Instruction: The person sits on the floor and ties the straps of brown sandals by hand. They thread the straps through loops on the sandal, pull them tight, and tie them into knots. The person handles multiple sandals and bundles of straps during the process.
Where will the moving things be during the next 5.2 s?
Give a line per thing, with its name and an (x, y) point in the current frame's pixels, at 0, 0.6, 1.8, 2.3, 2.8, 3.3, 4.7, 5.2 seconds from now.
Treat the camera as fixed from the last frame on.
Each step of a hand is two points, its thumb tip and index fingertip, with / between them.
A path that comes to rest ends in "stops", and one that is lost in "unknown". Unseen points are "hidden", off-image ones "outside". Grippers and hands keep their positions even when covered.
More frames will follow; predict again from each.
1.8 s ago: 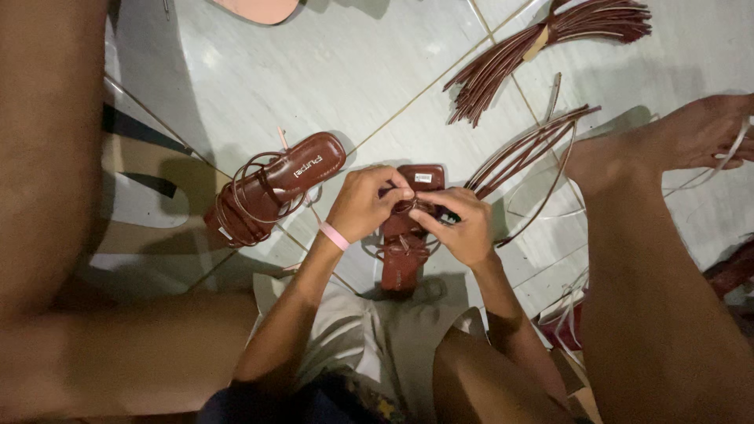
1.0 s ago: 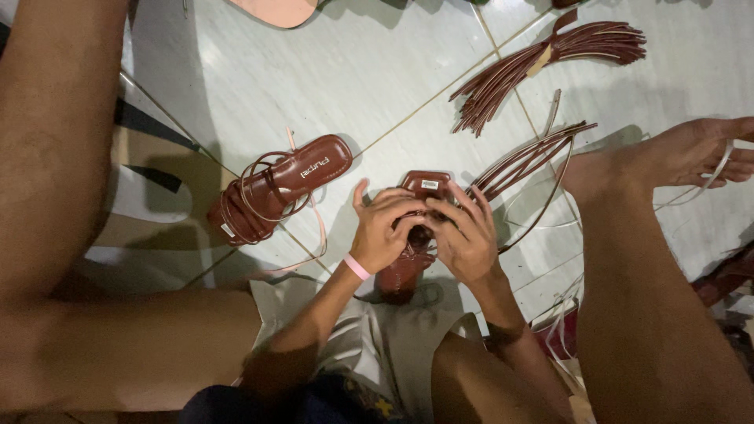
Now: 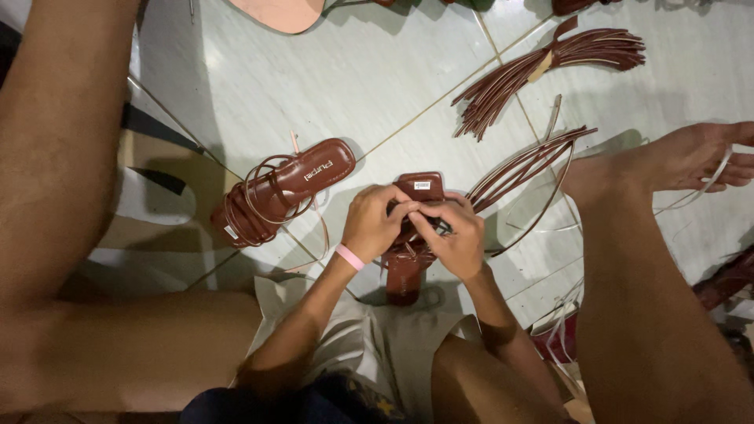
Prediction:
left hand: (413, 202)/(407, 205) (411, 222)/(408, 189) (417, 229)/(417, 199) (407, 205)/(405, 206) (406, 209)/(404, 212) (398, 230)/(409, 194) (415, 231)/(419, 221) (403, 242)/(413, 210)
right hand: (414, 214)/(420, 206) (426, 225)/(436, 211) (427, 235)/(427, 224) (413, 222)/(420, 210) (411, 225)/(420, 220) (440, 221)/(435, 208) (432, 220)/(429, 214) (433, 242)/(436, 234)

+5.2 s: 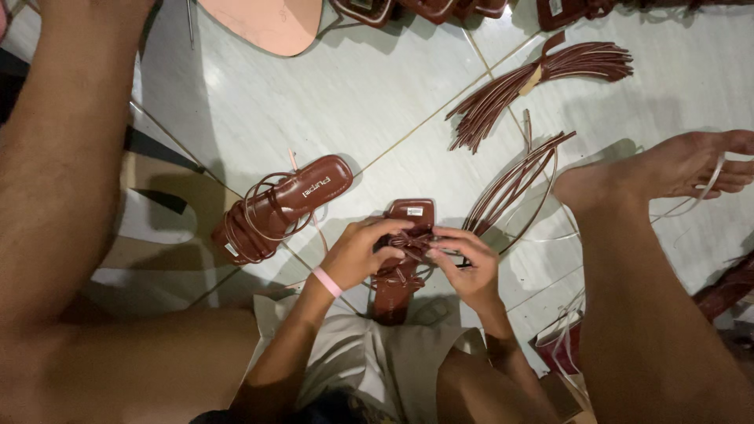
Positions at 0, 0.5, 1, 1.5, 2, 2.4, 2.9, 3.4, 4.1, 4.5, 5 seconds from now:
brown strappy sandal: (401, 263) (400, 262) (400, 257) (403, 250) (399, 241) (364, 181) (310, 130) (261, 135) (330, 137) (423, 189) (423, 189)
brown strappy sandal: (283, 208) (283, 208) (283, 208) (283, 208) (283, 208) (283, 208) (283, 208) (283, 208) (283, 208) (176, 120) (362, 128)
loose bunch of brown straps: (514, 183) (514, 183) (514, 183) (514, 183) (510, 181) (517, 179) (524, 212) (552, 233) (583, 257) stops
left hand: (401, 255)/(410, 223) (400, 248)/(411, 220) (396, 236)/(404, 204) (400, 238)/(396, 200) (398, 216)/(412, 202) (342, 150)/(350, 125) (281, 83)/(257, 50) (338, 155)/(331, 131) (332, 196)/(312, 140) (221, 147)/(147, 85) (330, 142)/(354, 84)
right hand: (432, 254)/(434, 246) (428, 248)/(432, 241) (423, 241)/(423, 241) (454, 241)/(454, 231) (470, 242)/(482, 227) (479, 231)/(490, 221) (493, 233)/(515, 226) (530, 257)/(560, 257) (536, 132)/(557, 119) (530, 74)/(566, 45) (494, 85)/(525, 60)

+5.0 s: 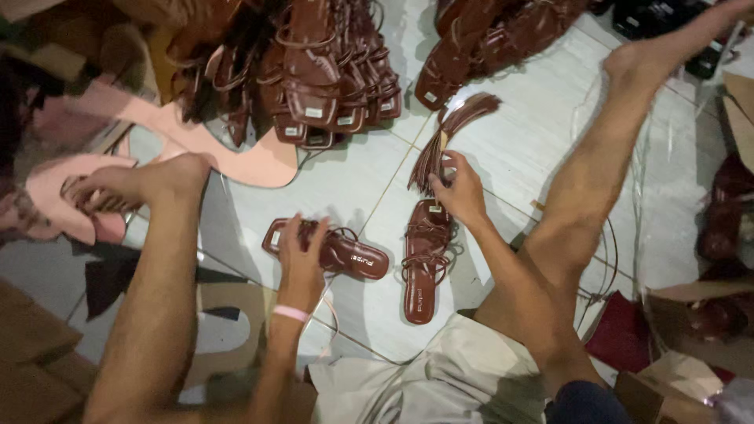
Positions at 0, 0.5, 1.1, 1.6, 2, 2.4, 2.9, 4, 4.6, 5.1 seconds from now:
brown strappy sandal: (328, 249) (328, 252) (321, 282) (319, 282) (320, 288) (317, 284) (326, 275) (332, 271) (315, 275) (317, 278)
tied bundle of brown straps: (443, 135) (457, 150) (497, 230) (473, 214) stops
single brown strap: hidden (472, 182) (532, 253) (609, 228) (434, 247) (359, 245) (333, 213) (373, 287) (385, 309) (373, 288)
left hand: (326, 259)/(326, 220) (346, 272)/(334, 252) (346, 284)/(328, 255) (355, 292)/(330, 264) (342, 280)/(343, 268) (340, 287)/(345, 274) (346, 293)/(354, 285) (357, 279)/(357, 274) (355, 281)/(359, 279) (357, 270)/(354, 268)
right hand: (432, 178)/(447, 154) (487, 195)/(484, 190) (576, 290)/(559, 284) (618, 266)/(611, 265) (443, 258)/(437, 253) (357, 250)/(359, 242) (362, 265)/(359, 262) (378, 291)/(377, 289) (377, 285)/(377, 277) (380, 299)/(378, 287)

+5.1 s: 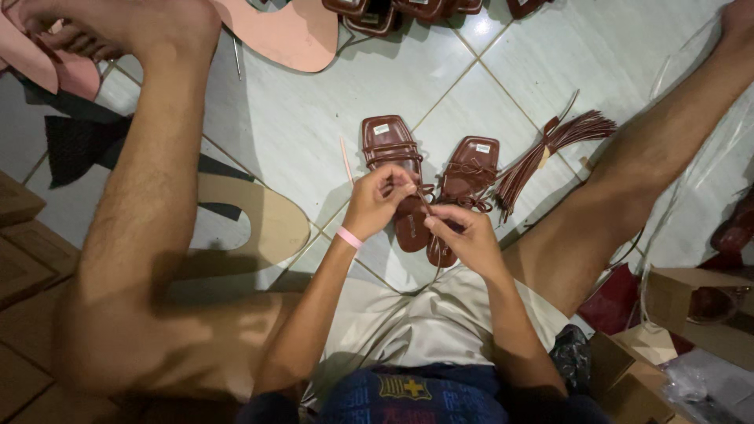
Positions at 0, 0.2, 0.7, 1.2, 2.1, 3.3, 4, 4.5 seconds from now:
brown strappy sandal: (397, 183) (395, 184) (393, 187) (385, 187) (382, 179) stops
single brown strap: (425, 210) (426, 213) (431, 213) (429, 184) (425, 199) (400, 199) (408, 190) (403, 193)
left hand: (413, 187)/(409, 184) (411, 186)/(407, 184) (408, 188)/(407, 184) (408, 188)/(404, 183) (394, 175)/(390, 172) stops
right hand: (430, 223)/(428, 211) (430, 234)/(428, 224) (429, 241)/(432, 228) (436, 211)/(439, 198) (442, 254)/(439, 245) (390, 200)/(387, 201) (398, 202)/(393, 196) (388, 201)/(386, 195)

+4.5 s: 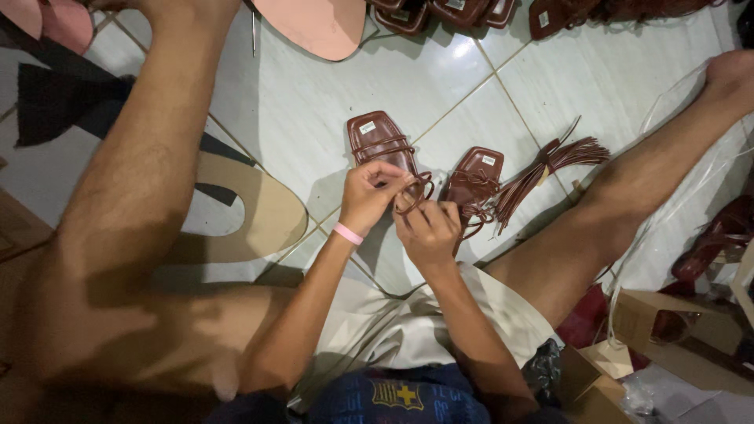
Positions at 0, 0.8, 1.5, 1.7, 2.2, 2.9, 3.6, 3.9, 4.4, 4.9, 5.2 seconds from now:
single brown strap: (413, 197) (415, 184) (428, 203) (427, 208) (427, 187) (424, 186) (422, 194) (422, 198) (424, 202) (418, 205) (418, 206)
left hand: (408, 179)/(405, 176) (413, 181)/(412, 181) (392, 167)/(393, 167) (391, 166)/(390, 167) (405, 184)/(405, 161) (400, 181)/(402, 169) (397, 184)/(402, 175) (398, 188)/(405, 175) (403, 192)/(403, 175) (402, 192)/(407, 179) (398, 190)/(409, 179)
right hand: (399, 203)/(399, 197) (422, 188)/(421, 184) (484, 242)/(478, 246) (482, 255)/(477, 262) (449, 212)/(449, 192) (417, 186)/(414, 174) (424, 193)/(412, 190) (426, 197)/(414, 193) (446, 180)/(441, 171) (430, 194)/(433, 190) (427, 193)/(430, 188)

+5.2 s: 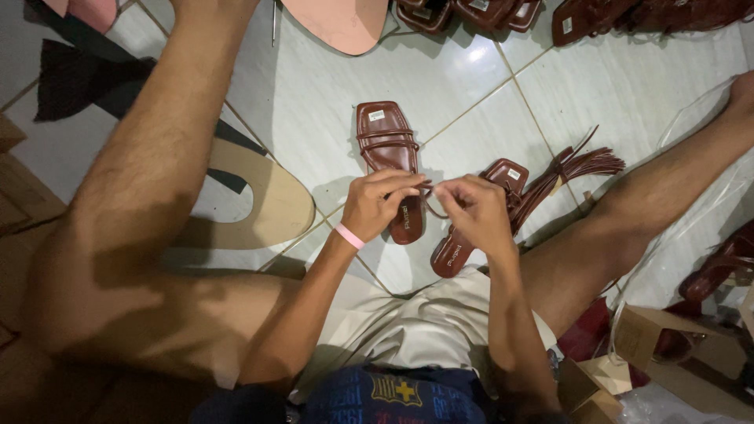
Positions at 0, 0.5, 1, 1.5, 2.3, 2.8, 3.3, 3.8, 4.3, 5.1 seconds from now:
single brown strap: (428, 203) (426, 204) (427, 199) (422, 195) (410, 190) (411, 189) (426, 190) (420, 187) (427, 186) (412, 193)
left hand: (409, 186)/(421, 175) (412, 192)/(418, 179) (415, 196)/(409, 174) (415, 197)/(413, 178) (394, 181)/(401, 172) (391, 234)/(402, 202) (403, 203)/(423, 189) (417, 214)/(418, 213) (404, 198)/(424, 187) (402, 193)/(406, 185)
right hand: (438, 190)/(440, 185) (428, 189)/(427, 185) (438, 192)/(438, 182) (429, 189)/(429, 183) (416, 194)/(422, 177) (420, 195)/(425, 172) (426, 193)/(430, 173) (422, 193)/(424, 173) (427, 187)/(429, 172) (414, 193)/(421, 181)

